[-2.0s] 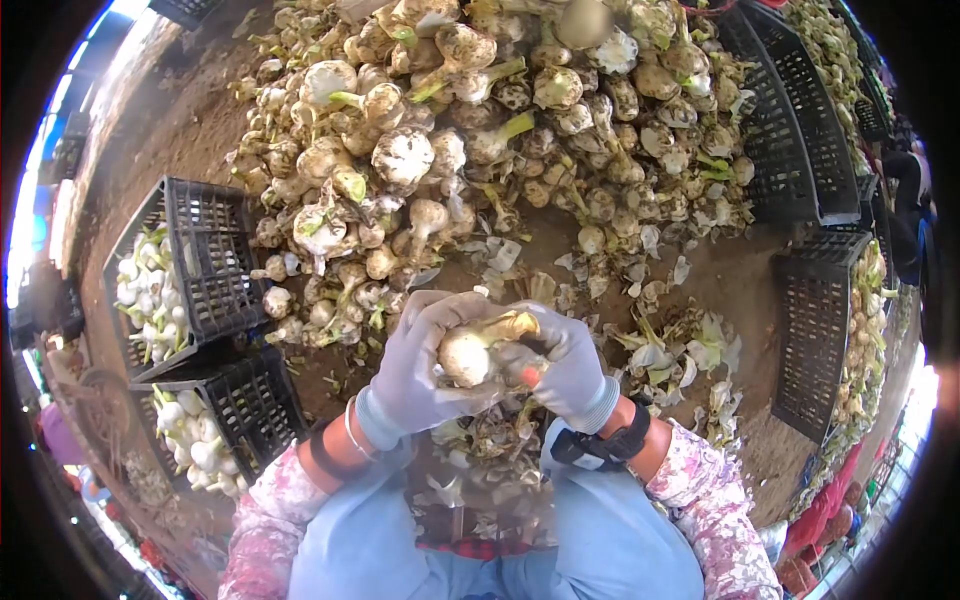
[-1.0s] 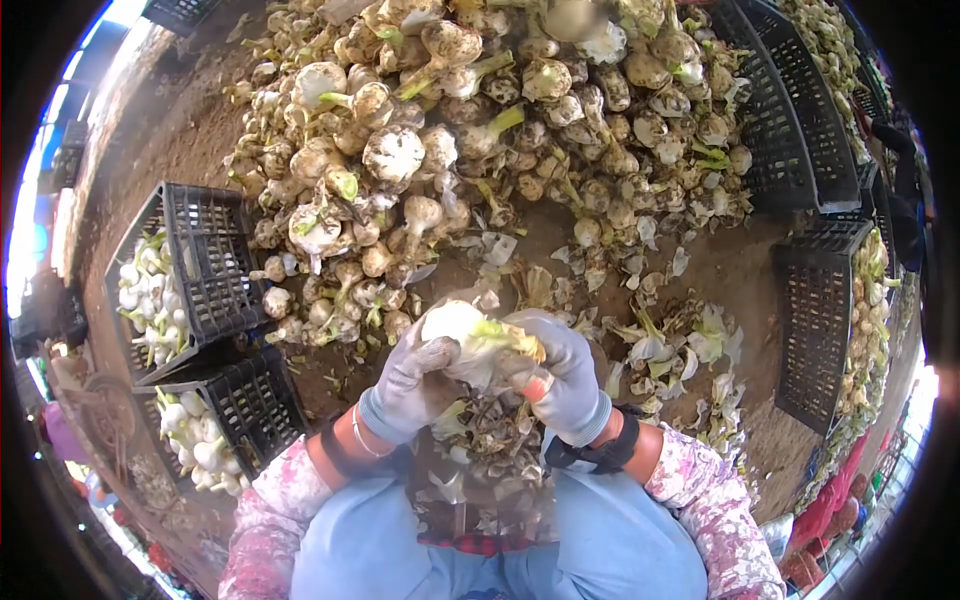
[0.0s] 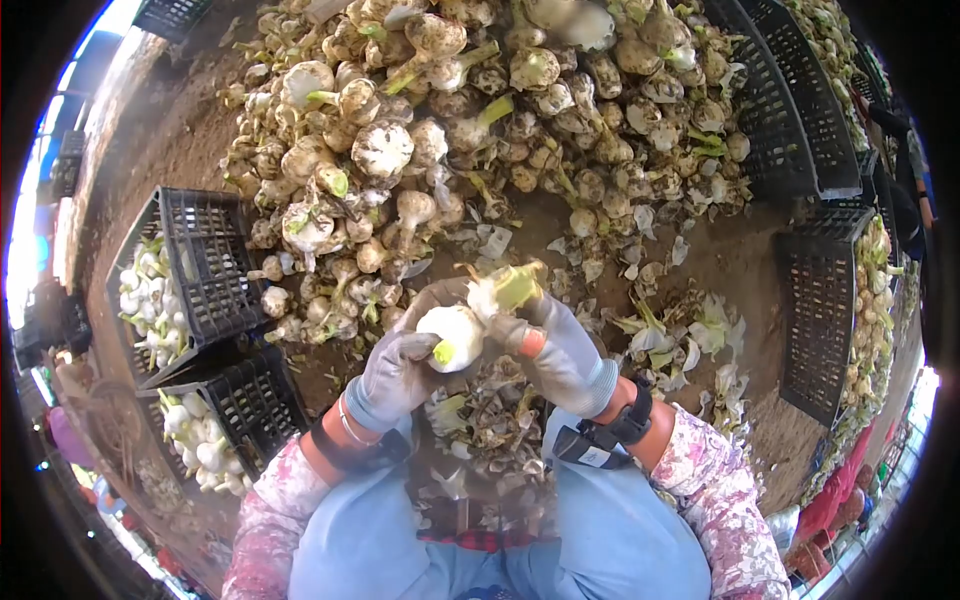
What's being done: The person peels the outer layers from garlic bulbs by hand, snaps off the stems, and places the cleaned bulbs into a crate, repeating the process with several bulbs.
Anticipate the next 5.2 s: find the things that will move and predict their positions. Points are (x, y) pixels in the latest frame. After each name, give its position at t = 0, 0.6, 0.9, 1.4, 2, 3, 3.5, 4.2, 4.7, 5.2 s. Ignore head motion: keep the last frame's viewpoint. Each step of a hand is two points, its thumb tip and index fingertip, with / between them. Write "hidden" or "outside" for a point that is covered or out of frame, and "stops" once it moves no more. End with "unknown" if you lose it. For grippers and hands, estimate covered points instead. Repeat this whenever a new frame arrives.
garlic bulb with short stem: (450, 337) (455, 336) (453, 327) (460, 329) (341, 303) hidden hidden hidden hidden hidden
garlic bulb with thin stem: (415, 208) (415, 208) (415, 208) (415, 208) (415, 208) (385, 331) (426, 348) (442, 308) (443, 318) (419, 348)
left hand: (432, 336)/(461, 288) (425, 332)/(457, 293) (455, 329)/(458, 284) (455, 341)/(442, 295) (316, 313)/(313, 273) (383, 354)/(388, 283) (467, 382)/(414, 286) (444, 342)/(427, 282) (448, 336)/(438, 291) (389, 310)/(416, 315)
right hand: (483, 329)/(479, 291) (491, 327)/(476, 298) (481, 333)/(482, 300) (524, 299)/(525, 282) (528, 335)/(531, 310) (439, 326)/(392, 306) (430, 332)/(428, 325) (475, 334)/(468, 316) (477, 365)/(461, 344) (518, 343)/(485, 336)

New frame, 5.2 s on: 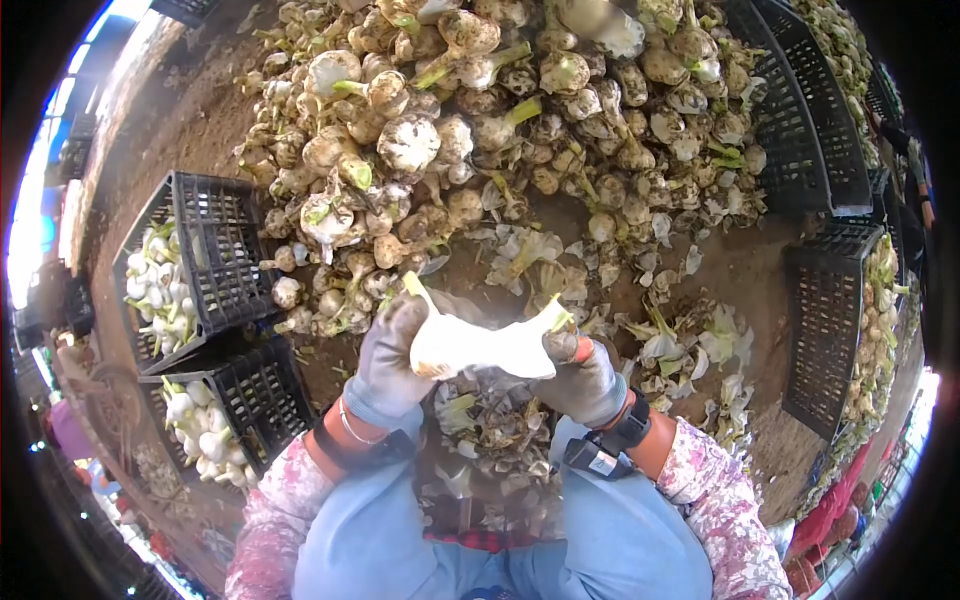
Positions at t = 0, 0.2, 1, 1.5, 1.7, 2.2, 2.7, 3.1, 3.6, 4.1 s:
garlic bulb with thin stem: (439, 346) (412, 338) (458, 335) (439, 335) (443, 349) (441, 358) (449, 350) (453, 345) (404, 332) hidden
left hand: (415, 307)/(442, 313) (379, 295)/(414, 301) (420, 298)/(443, 301) (396, 293)/(428, 303) (406, 297)/(438, 318) (406, 300)/(432, 335) (422, 300)/(447, 312) (422, 299)/(449, 305) (363, 268)/(390, 307) (153, 312)/(141, 307)
right hand: (542, 345)/(509, 337) (529, 376)/(518, 369) (492, 332)/(496, 327) (475, 362)/(484, 334) (472, 348)/(474, 334) (478, 355)/(476, 351) (477, 341)/(471, 328) (474, 344)/(470, 330) (486, 371)/(481, 340) (476, 245)/(450, 221)

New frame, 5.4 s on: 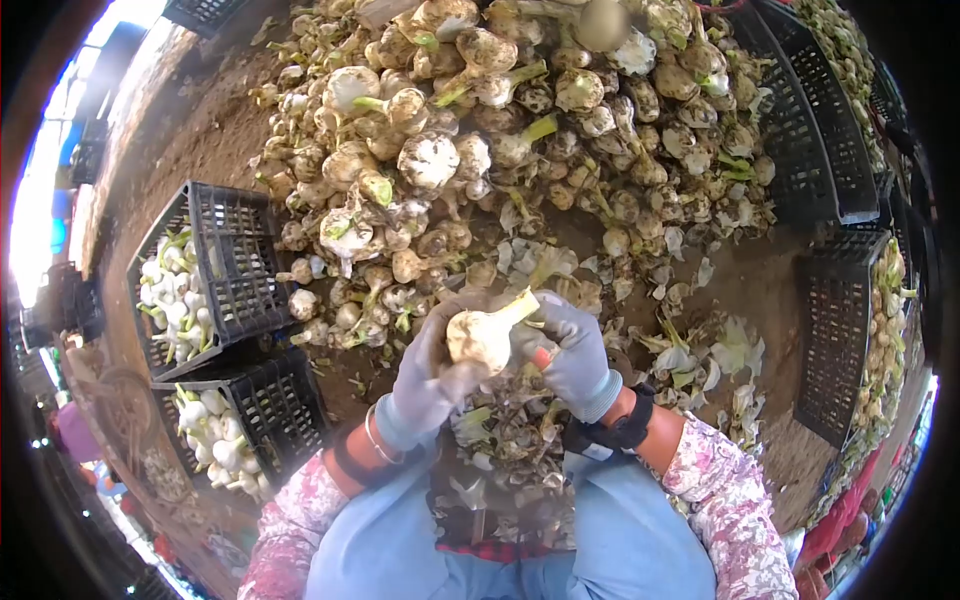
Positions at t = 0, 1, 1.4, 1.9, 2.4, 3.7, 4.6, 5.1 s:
round garlic bulb with pale stem: (477, 340) (471, 351) (492, 356) (503, 368) (405, 301) (148, 322) hidden hidden
small garlic bulb with green stem: hidden hidden hidden hidden hidden hidden (474, 311) (510, 318)
left hand: (478, 358)/(477, 304) (438, 355)/(455, 323) (481, 361)/(476, 328) (489, 368)/(492, 352) (360, 281)/(394, 268) (155, 333)/(147, 333) (486, 315)/(486, 272) (525, 334)/(507, 280)
right hand: (512, 334)/(505, 324) (542, 346)/(544, 312) (512, 340)/(502, 331) (528, 337)/(529, 327) (510, 435)/(503, 414) (449, 262)/(427, 234) (505, 285)/(474, 302) (517, 322)/(519, 286)

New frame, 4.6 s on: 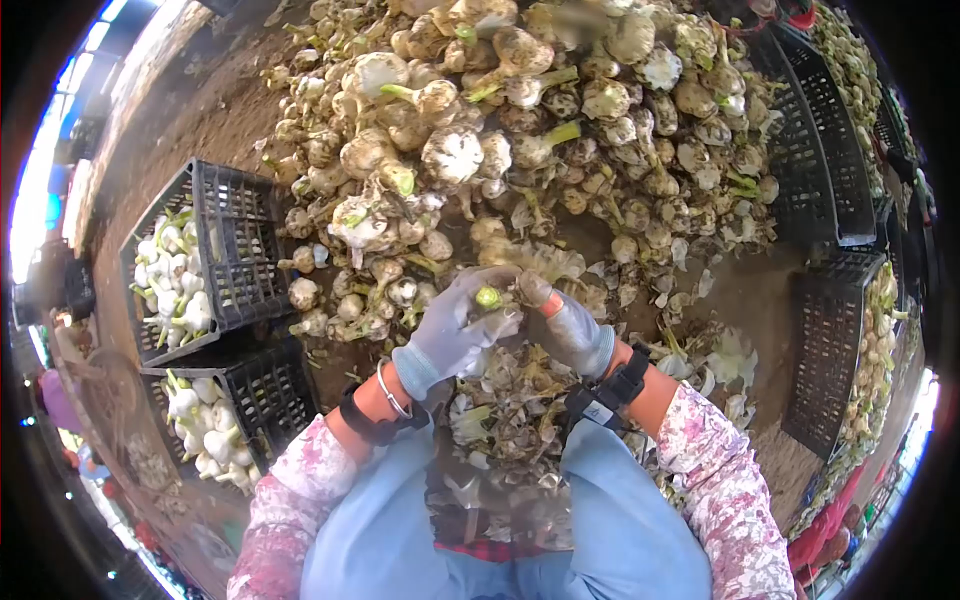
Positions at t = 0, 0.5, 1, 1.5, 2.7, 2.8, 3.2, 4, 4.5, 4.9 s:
small garlic bulb with green stem: (492, 309) (531, 318) (536, 319) (527, 324) (514, 325) (519, 333) stops
left hand: (505, 314)/(505, 270) (543, 334)/(530, 280) (554, 351)/(532, 282) (536, 334)/(527, 292) (484, 332)/(494, 289) (486, 333)/(497, 292) (495, 318)/(502, 288) (507, 328)/(510, 297) (500, 334)/(510, 303) (485, 335)/(512, 309)
right hand: (525, 285)/(491, 300) (539, 322)/(541, 287) (564, 310)/(546, 290) (556, 321)/(546, 314) (579, 352)/(574, 317) (572, 340)/(570, 295) (538, 352)/(544, 315) (546, 340)/(543, 322) (539, 342)/(539, 326) (537, 340)/(541, 329)

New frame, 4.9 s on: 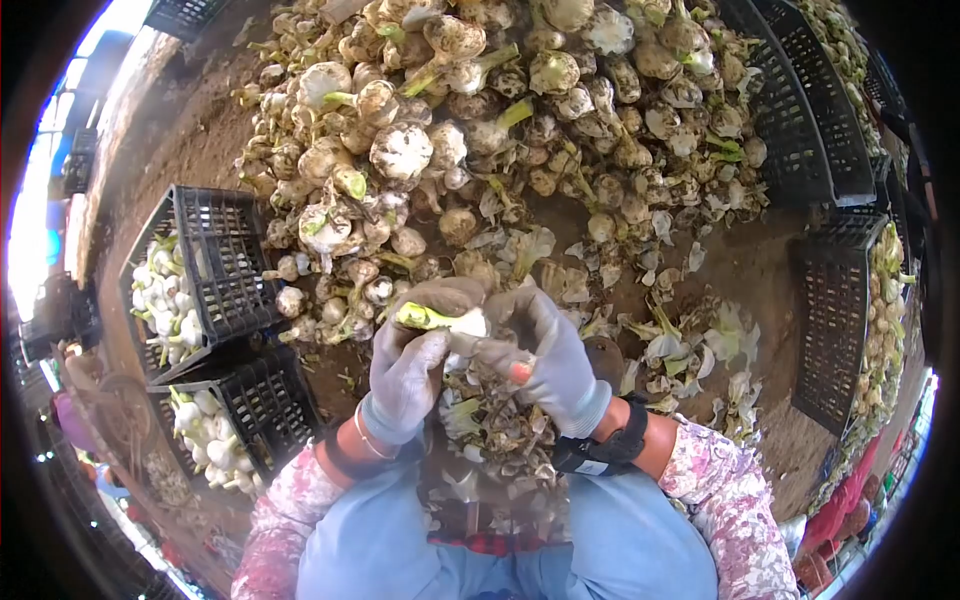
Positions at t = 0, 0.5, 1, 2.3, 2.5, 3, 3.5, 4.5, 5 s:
small garlic bulb with green stem: (468, 325) (459, 331) (413, 324) hidden hidden hidden hidden hidden hidden
small garlic bulb with long stem: (473, 268) (473, 268) (473, 268) (455, 327) (459, 336) (454, 350) (468, 396) (473, 299) (452, 351)
left hand: (430, 330)/(456, 301) (428, 340)/(450, 311) (368, 310)/(382, 293) (469, 352)/(442, 285) (474, 358)/(450, 295) (472, 359)/(446, 305) (470, 427)/(473, 340) (473, 323)/(457, 280) (429, 358)/(460, 308)
right hand: (484, 332)/(492, 319) (475, 348)/(487, 334) (517, 381)/(505, 358) (476, 319)/(473, 305) (477, 320)/(471, 317) (481, 352)/(462, 305) (497, 318)/(492, 281) (502, 337)/(494, 308) (554, 324)/(516, 301)

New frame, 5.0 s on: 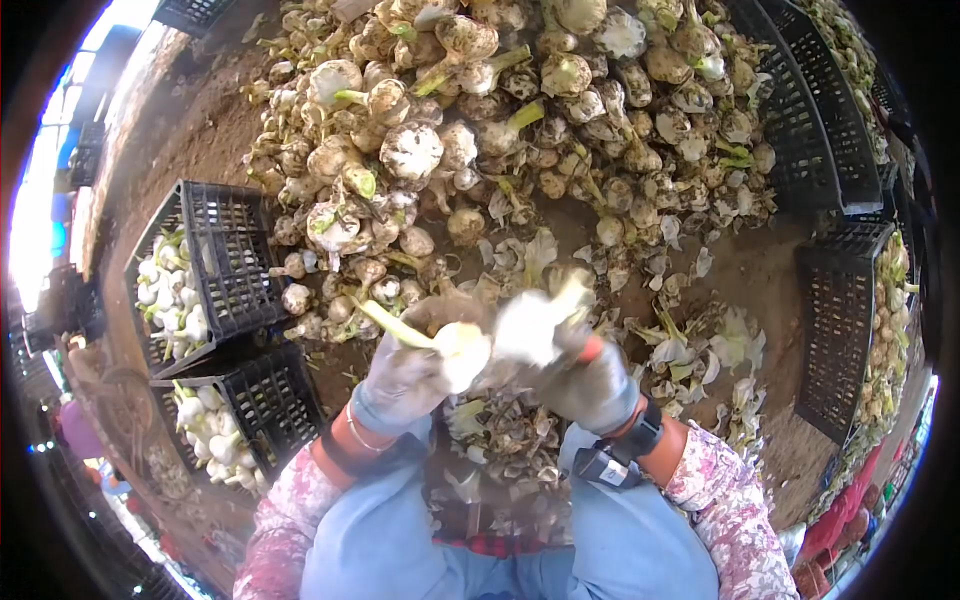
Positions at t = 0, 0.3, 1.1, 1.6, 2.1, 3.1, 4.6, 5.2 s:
small garlic bulb with long stem: (461, 352) (453, 337) (480, 348) (469, 332) (427, 312) hidden hidden hidden
brown unpeeled garlic bulb: (465, 225) (465, 225) (465, 225) (465, 225) (465, 225) (465, 225) (418, 299) (450, 324)
broad-bladed knife: hidden hidden hidden hidden hidden hidden outside (552, 275)
left hand: (437, 360)/(469, 310) (452, 357)/(452, 300) (467, 364)/(471, 338) (468, 361)/(471, 335) (388, 302)/(412, 283) (448, 256)/(442, 214) (453, 327)/(438, 276) (484, 353)/(465, 301)
right hand: (562, 327)/(525, 304) (538, 342)/(535, 305) (509, 349)/(513, 320) (497, 356)/(510, 329) (520, 383)/(529, 362) (502, 479)/(490, 462) outside (523, 372)/(524, 328)

